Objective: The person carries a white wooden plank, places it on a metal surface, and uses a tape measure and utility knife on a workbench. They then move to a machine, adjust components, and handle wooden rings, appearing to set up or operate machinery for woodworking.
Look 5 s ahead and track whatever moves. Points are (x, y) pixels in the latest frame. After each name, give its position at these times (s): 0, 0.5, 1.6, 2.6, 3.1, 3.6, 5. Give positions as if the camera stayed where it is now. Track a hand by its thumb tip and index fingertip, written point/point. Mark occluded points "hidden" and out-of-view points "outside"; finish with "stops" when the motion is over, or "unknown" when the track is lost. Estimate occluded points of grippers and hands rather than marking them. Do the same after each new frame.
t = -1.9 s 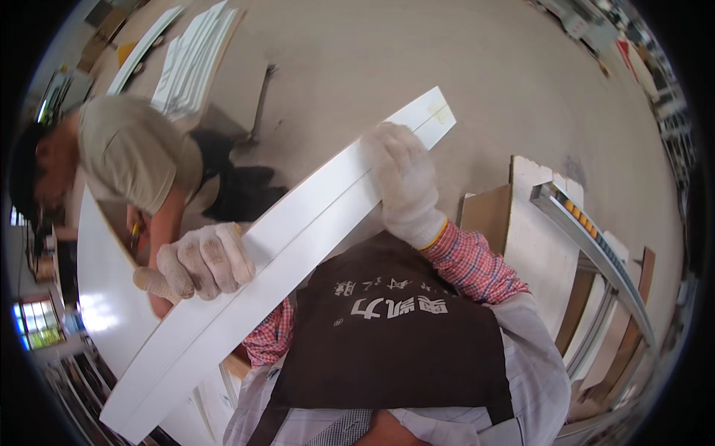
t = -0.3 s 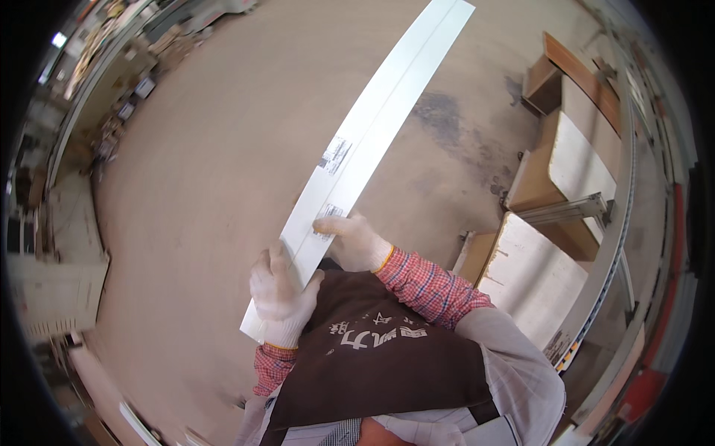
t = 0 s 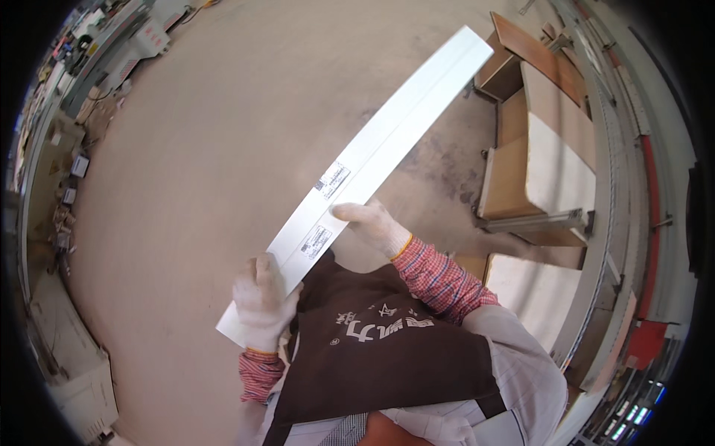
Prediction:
long white plank: (350, 182) (390, 78) outside outside outside outside outside
left hand: (295, 286)/(264, 251) (294, 124)/(298, 82) (358, 1)/outside outside outside outside outside
right hand: (335, 212)/(323, 199) (407, 76)/(398, 84) outside outside outside outside outside

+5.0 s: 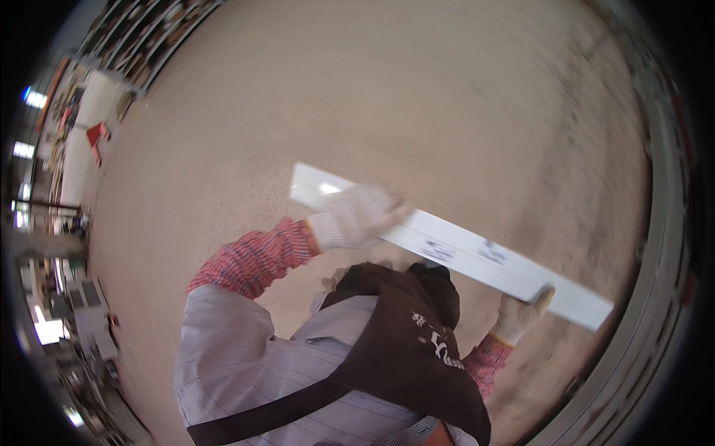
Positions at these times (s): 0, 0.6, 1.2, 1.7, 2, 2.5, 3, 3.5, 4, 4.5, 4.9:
long white plank: (447, 244) (431, 241) (459, 218) (466, 166) (482, 132) (493, 117) (554, 95) (627, 99) (666, 110) hidden hidden
left hand: (387, 232)/(407, 205) (321, 165)/(326, 159) (371, 110)/(377, 104) (348, 62)/(361, 63) (353, 47)/(359, 56) (332, 33)/(339, 35) (358, 33)/(367, 42) (523, 4)/(524, 10) (590, 22)/(588, 30) unknown
right hand: (554, 290)/(545, 271) (524, 295)/(516, 281) (530, 301)/(520, 287) (564, 262)/(551, 253) (576, 225)/(562, 222) (580, 165)/(575, 169) (628, 105)/(621, 118) (673, 143)/(669, 152) unknown

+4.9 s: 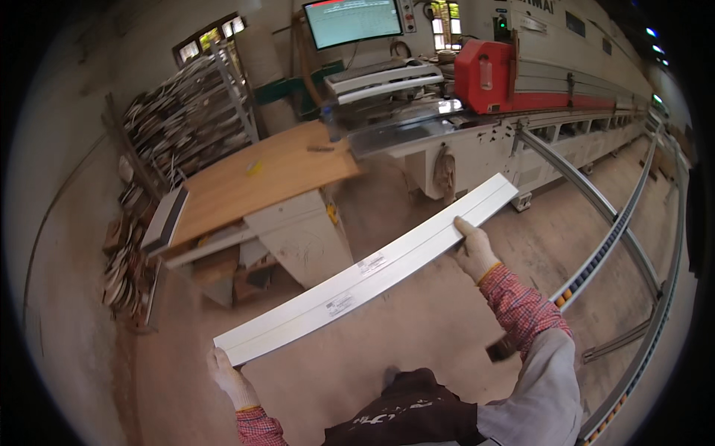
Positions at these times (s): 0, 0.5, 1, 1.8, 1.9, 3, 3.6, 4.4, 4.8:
long white plank: (369, 280) (365, 190) (375, 156) (396, 148) (397, 147) (437, 136) (451, 128) hidden hidden
left hand: (214, 351)/(216, 342) (251, 231)/(253, 231) (272, 182)/(275, 185) (297, 181)/(293, 186) (302, 179)/(295, 183) (367, 164)/(354, 158) (423, 147)/(405, 147) (470, 127)/(461, 131) (408, 133)/(400, 132)
right hand: (457, 219)/(451, 218) (428, 165)/(428, 165) (421, 142)/(417, 148) (417, 138)/(417, 138) (418, 138)/(417, 139) (468, 129)/(468, 130) (456, 129)/(453, 132) (480, 142)/(476, 145) (495, 182)/(491, 185)

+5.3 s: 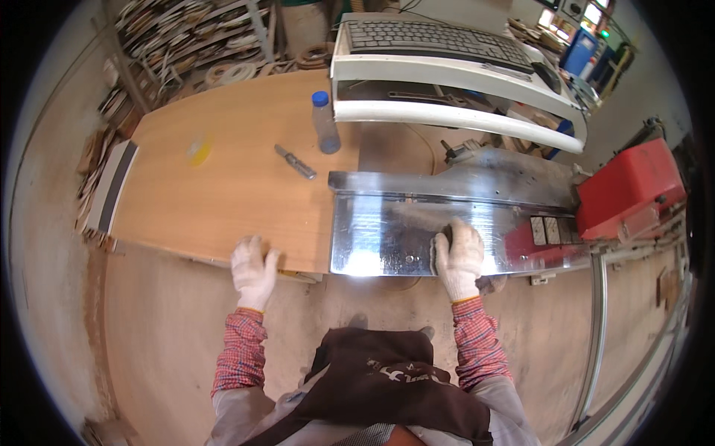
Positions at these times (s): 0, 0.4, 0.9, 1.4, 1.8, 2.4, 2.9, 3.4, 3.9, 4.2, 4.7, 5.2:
yellow tape roll: (199, 153) (199, 153) (199, 153) (199, 153) (199, 153) (249, 144) (300, 138) (290, 148) (177, 193) (152, 206) (175, 180) (245, 166)
silver utility knife: (296, 162) (296, 162) (296, 162) (296, 162) (296, 162) (296, 162) (309, 170) (299, 176) (196, 199) (164, 207) (190, 188) (253, 184)
yellow air blow gun with hose: hidden hidden hidden (285, 274) (299, 283) (318, 296) (334, 306) (317, 348) (216, 280) (220, 204) (252, 267) (301, 354)
left hand: (273, 252)/(257, 238) (264, 237)/(254, 225) (264, 233)/(254, 223) (268, 233)/(257, 226) (284, 238)/(272, 224) (208, 161)/(213, 147) (304, 165)/(310, 163) (293, 175)/(295, 170) (191, 205)/(190, 205) (163, 216)/(161, 212) (188, 195)/(185, 192) (252, 185)/(251, 181)
right hand: (442, 237)/(454, 220) (444, 239)/(455, 223) (449, 233)/(457, 225) (426, 287)/(426, 277) (298, 282)/(307, 280) (313, 297)/(320, 299) (331, 299)/(334, 302) (321, 347)/(334, 348) (219, 286)/(233, 283) (220, 220)/(237, 217) (265, 292)/(284, 292) (308, 377)/(313, 370)

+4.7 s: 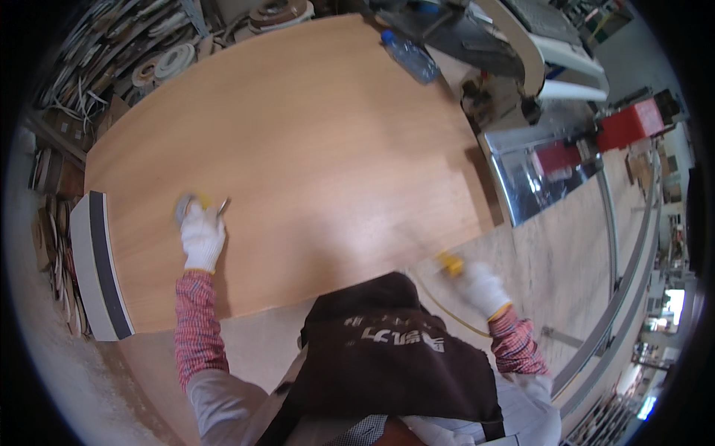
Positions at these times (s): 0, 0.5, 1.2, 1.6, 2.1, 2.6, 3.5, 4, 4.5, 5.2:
yellow tape roll: (192, 209) (321, 147) (322, 139) (386, 108) (404, 101) (411, 104) stops
silver utility knife: (222, 209) (345, 167) (347, 155) (409, 136) (420, 131) (398, 88) (370, 103) stops
yellow air blow gun with hose: (451, 264) (508, 310) (450, 306) (461, 288) (446, 305) (486, 318) (479, 345) (476, 341) (437, 349) (433, 376)
clear plastic bottle with blue cap: (410, 57) (410, 57) (410, 57) (410, 57) (410, 57) (410, 57) (407, 59) (409, 57) (392, 38) (409, 50)
left hand: (218, 219)/(211, 216) (327, 168)/(321, 163) (322, 152)/(317, 145) (388, 138)/(381, 131) (400, 134)/(398, 127) (380, 95)/(375, 87) (370, 60)/(378, 43) (378, 38)/(383, 22) outside (387, 1)/outside
right hand: (434, 281)/(442, 270) (493, 327)/(486, 321) (430, 305)/(434, 306) (447, 297)/(457, 305) (435, 312)/(442, 321) (469, 326)/(471, 334) (471, 342)/(460, 352) (463, 351)/(468, 359) (434, 344)/(432, 359) (433, 370)/(425, 388)

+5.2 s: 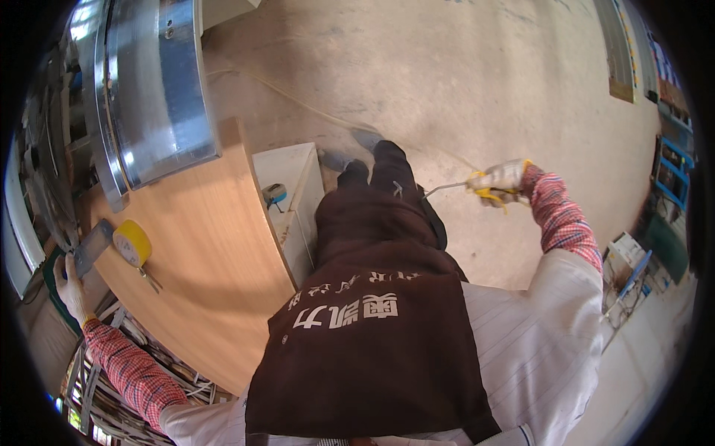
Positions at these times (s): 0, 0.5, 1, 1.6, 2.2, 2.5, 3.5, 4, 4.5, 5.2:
yellow air blow gun with hose: (479, 183) (513, 222) (497, 154) (494, 160) (549, 89) (384, 37) (316, 40) (381, 77) (359, 80) (404, 50)
left hand: (66, 259)/(62, 259) (67, 267)/(63, 267) (60, 283)/(50, 293) (343, 266)/(322, 251) (405, 234)/(394, 219) (306, 217)/(286, 206) (337, 50)/(304, 32) (395, 86)/(381, 72) (370, 71)/(332, 61) (327, 208)/(300, 200)
right hand: (469, 187)/(486, 203) (498, 218)/(514, 230) (488, 153)/(498, 170) (501, 185)/(483, 181) (539, 91)/(535, 107) (382, 52)/(403, 48) (361, 41)/(344, 20) (420, 12)/(418, 7) (368, 110)/(354, 110) (409, 11)/(402, 11)

